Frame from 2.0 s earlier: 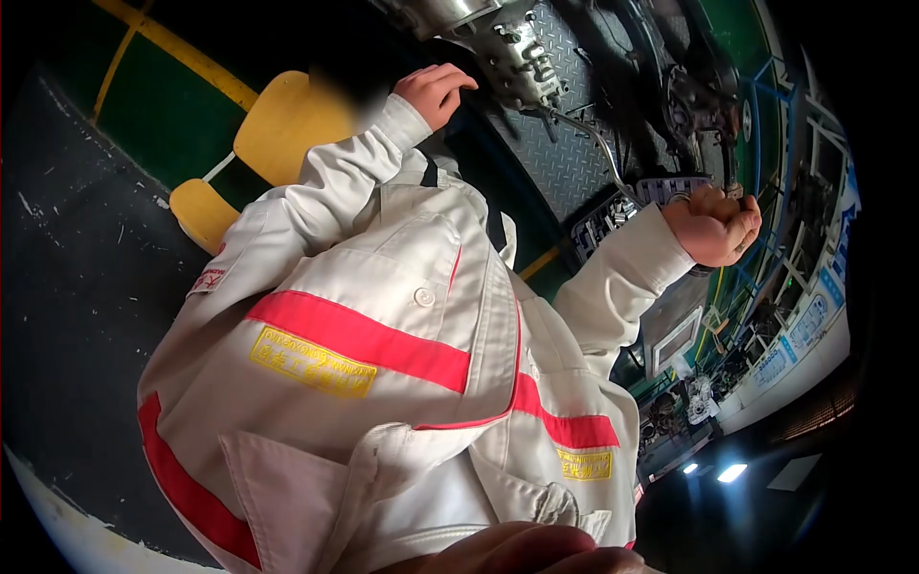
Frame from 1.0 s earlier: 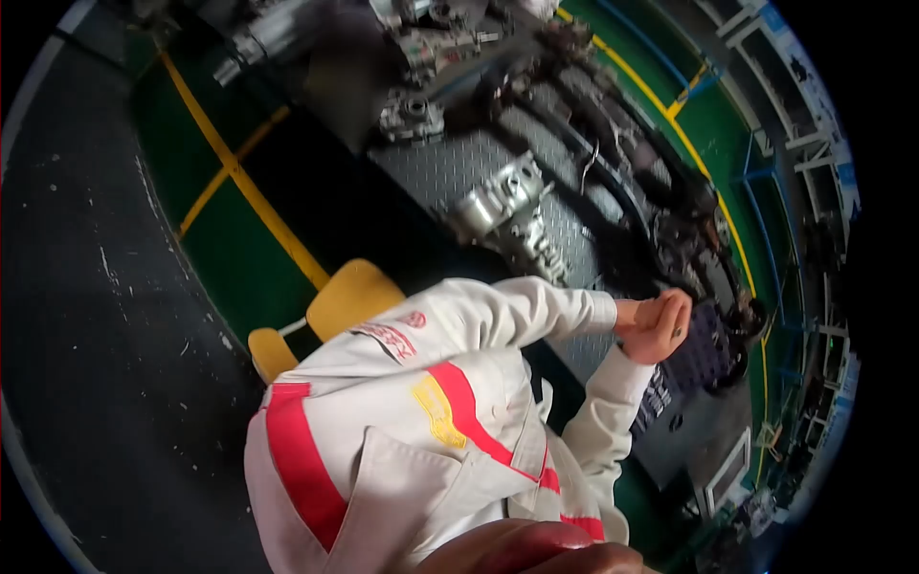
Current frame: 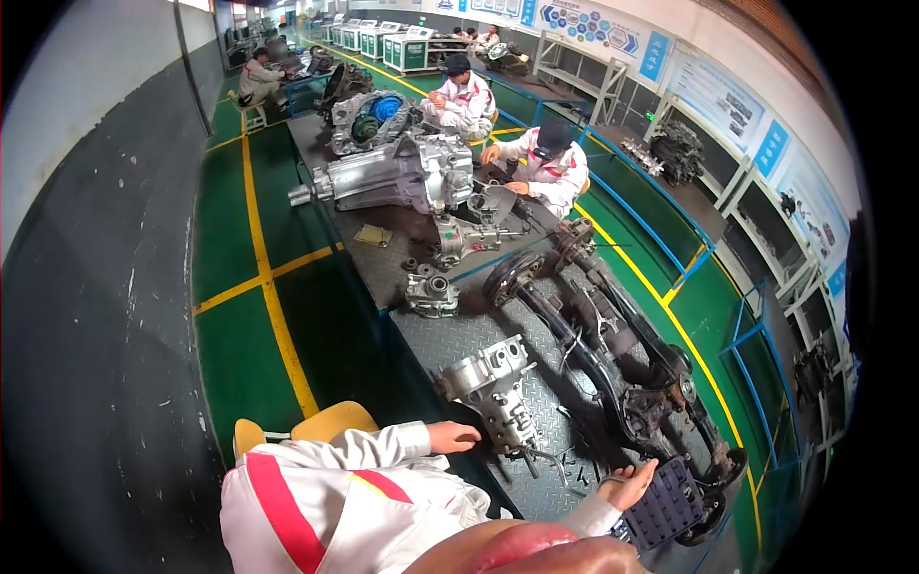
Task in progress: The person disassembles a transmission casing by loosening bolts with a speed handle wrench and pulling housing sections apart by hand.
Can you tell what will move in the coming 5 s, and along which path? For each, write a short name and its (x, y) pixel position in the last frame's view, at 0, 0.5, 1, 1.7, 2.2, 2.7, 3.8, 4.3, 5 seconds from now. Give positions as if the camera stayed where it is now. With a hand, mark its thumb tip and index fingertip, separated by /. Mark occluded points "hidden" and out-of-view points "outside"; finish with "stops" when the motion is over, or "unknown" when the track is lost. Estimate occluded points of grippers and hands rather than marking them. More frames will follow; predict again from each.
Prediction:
chrome speed handle wrench: (592, 471) (586, 459) (576, 423) (548, 464) (555, 445) (560, 440) (555, 448) (566, 444) (583, 550)
left hand: (473, 448)/(480, 440) (463, 456)/(470, 452) (462, 460)/(471, 456) (453, 455)/(461, 451) (444, 457)/(453, 453) (440, 460)/(448, 455) (447, 466)/(455, 462) (451, 463)/(459, 461) (522, 453)/(526, 443)
right hand: (656, 461)/(654, 456) (637, 421)/(635, 424) (623, 429)/(622, 431) (625, 415)/(622, 421) (627, 405)/(626, 410) (623, 406)/(620, 411) (606, 408)/(605, 415) (620, 414)/(613, 422) (633, 564)/(624, 562)

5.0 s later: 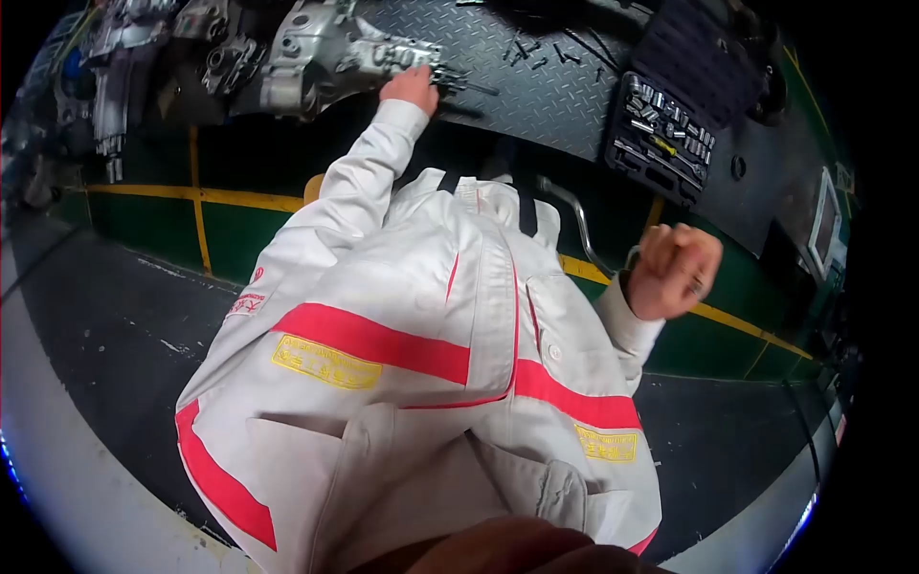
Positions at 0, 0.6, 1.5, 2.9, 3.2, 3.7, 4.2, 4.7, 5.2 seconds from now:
chrome speed handle wrench: (583, 230) (651, 211) (642, 126) (361, 85) (334, 29) (269, 138) (303, 65) (335, 44) (352, 75)
left hand: (435, 89)/(427, 75) (517, 37)/(500, 29) (407, 130)/(403, 133) (438, 42)/(441, 4) (337, 68)/(342, 34) (294, 146)/(299, 125) (283, 133)/(288, 115) (286, 136)/(292, 119) (287, 145)/(290, 130)
right hand: (699, 247)/(680, 241) (660, 188)/(653, 193) (755, 144)/(722, 160) (255, 57)/(300, 62) outside (276, 131)/(284, 113) (314, 25)/(320, 39) outside/(364, 18) outside/(373, 21)

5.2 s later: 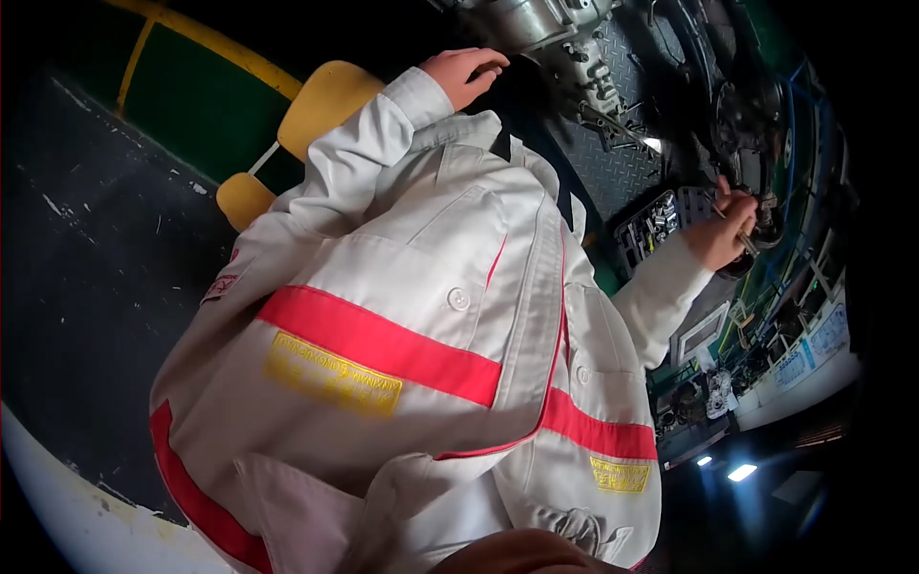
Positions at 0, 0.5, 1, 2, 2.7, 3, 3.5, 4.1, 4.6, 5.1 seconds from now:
chrome speed handle wrench: (661, 151) (659, 184) (652, 203) (659, 191) (650, 178) (646, 170) (652, 152) (669, 158) (671, 188) (677, 134)
left hand: (491, 74)/(503, 60) (495, 75)/(506, 62) (499, 80)/(511, 67) (489, 85)/(498, 71) (486, 88)/(497, 75) (546, 124)/(565, 106) (664, 166)/(667, 158) (576, 202)/(610, 161) (486, 112)/(496, 88) (504, 114)/(513, 96)
right hand: (753, 205)/(730, 198) (756, 203)/(739, 197) (758, 207)/(737, 209) (795, 261)/(759, 257) (783, 223)/(740, 220) (778, 217)/(733, 211) (760, 181)/(725, 187) (775, 148)/(770, 128) (758, 191)/(745, 173) (757, 201)/(735, 194)

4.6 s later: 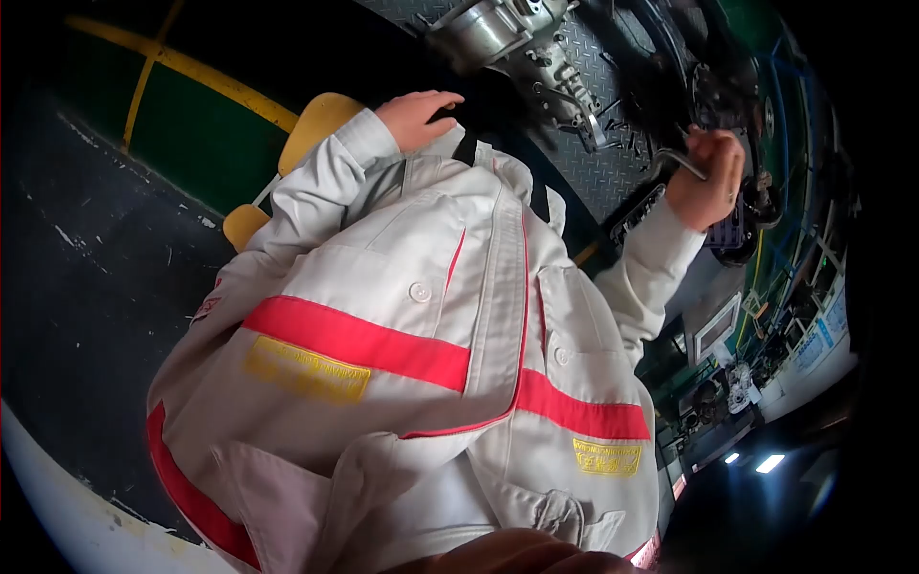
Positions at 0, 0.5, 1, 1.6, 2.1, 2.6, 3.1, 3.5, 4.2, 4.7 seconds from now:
chrome speed handle wrench: (632, 165) (628, 111) (638, 97) (616, 152) (612, 154) (607, 147) (626, 144) (626, 107) (623, 126) (622, 157)
left hand: (452, 124)/(460, 101) (471, 124)/(479, 107) (474, 129)/(482, 112) (469, 127)/(477, 110) (467, 126)/(474, 106) (466, 129)/(473, 109) (467, 136)/(475, 118) (467, 136)/(473, 118) (464, 124)/(467, 105) (465, 124)/(470, 107)
right hand: (721, 148)/(706, 134) (722, 158)/(699, 157) (720, 140)/(696, 136) (710, 110)/(685, 119) (700, 108)/(687, 101) (708, 114)/(694, 104) (725, 119)/(711, 113) (718, 136)/(700, 129) (718, 116)/(701, 122) (711, 102)/(696, 109)

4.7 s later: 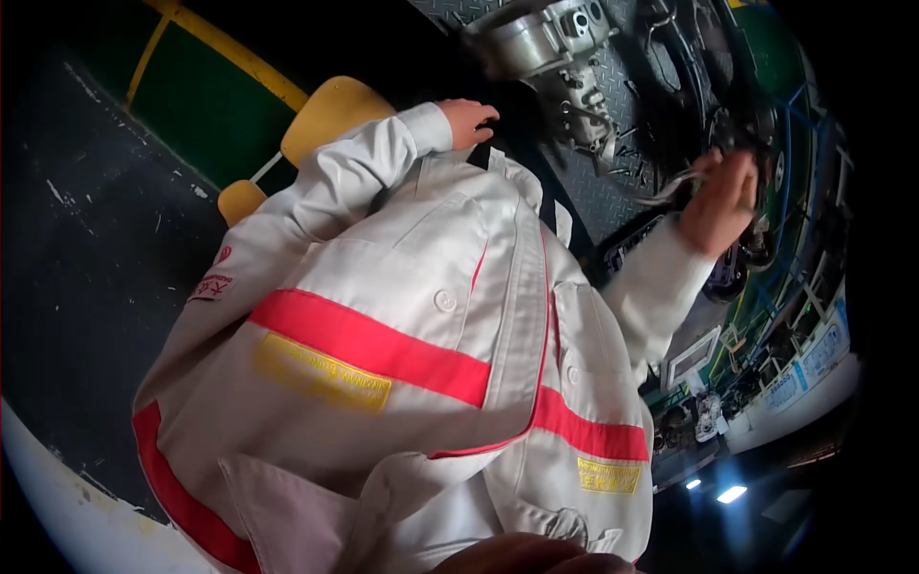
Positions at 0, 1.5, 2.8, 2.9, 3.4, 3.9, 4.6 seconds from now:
chrome speed handle wrench: (643, 197) (614, 299) (641, 298) (642, 298) (642, 300) (675, 298) (714, 207)
small bunch of dark bolts: hidden (552, 106) (546, 116) (548, 115) (623, 186) hidden hidden
left hand: (486, 132)/(493, 115) (560, 115)/(555, 102) (556, 121)/(548, 110) (558, 118)/(552, 110) (631, 177)/(627, 178) (637, 185)/(633, 172) (433, 139)/(446, 128)
right hand: (738, 162)/(721, 165) (680, 343)/(671, 335) (671, 306)/(663, 304) (671, 306)/(663, 304) (671, 309)/(663, 308) (717, 326)/(702, 326) (779, 226)/(748, 227)

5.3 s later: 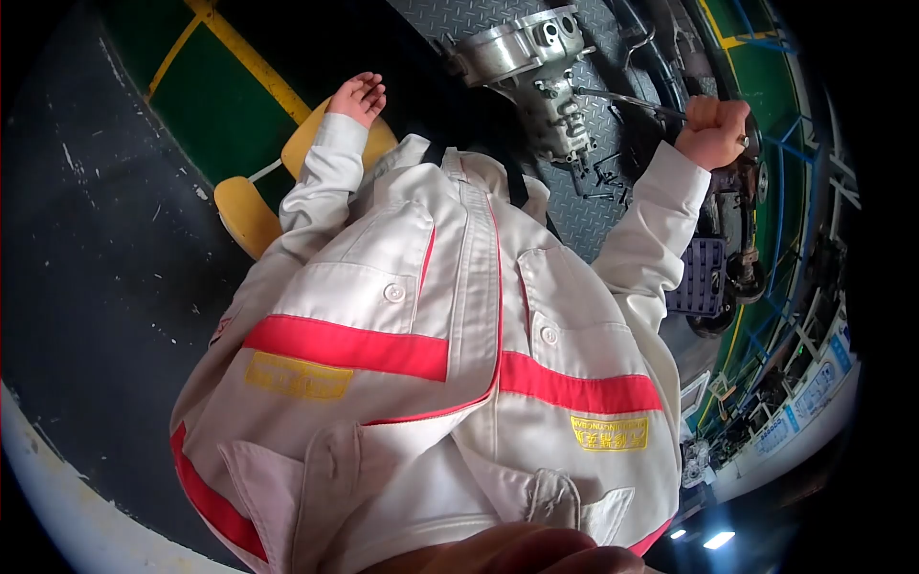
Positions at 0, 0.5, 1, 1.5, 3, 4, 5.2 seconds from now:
chrome speed handle wrench: (643, 105) (661, 135) (675, 139) (688, 107) (670, 142) (676, 151) (672, 97)
left hand: (358, 82)/(368, 75) (392, 88)/(401, 82) (419, 85)/(428, 80) (417, 91)/(425, 86) (428, 91)/(436, 88) (429, 96)/(438, 95) (446, 85)/(453, 88)
right hand: (746, 106)/(722, 133) (762, 153)/(734, 155) (755, 141)/(724, 147) (745, 104)/(735, 101) (770, 143)/(763, 137) (755, 124)/(746, 121) (723, 101)/(717, 108)

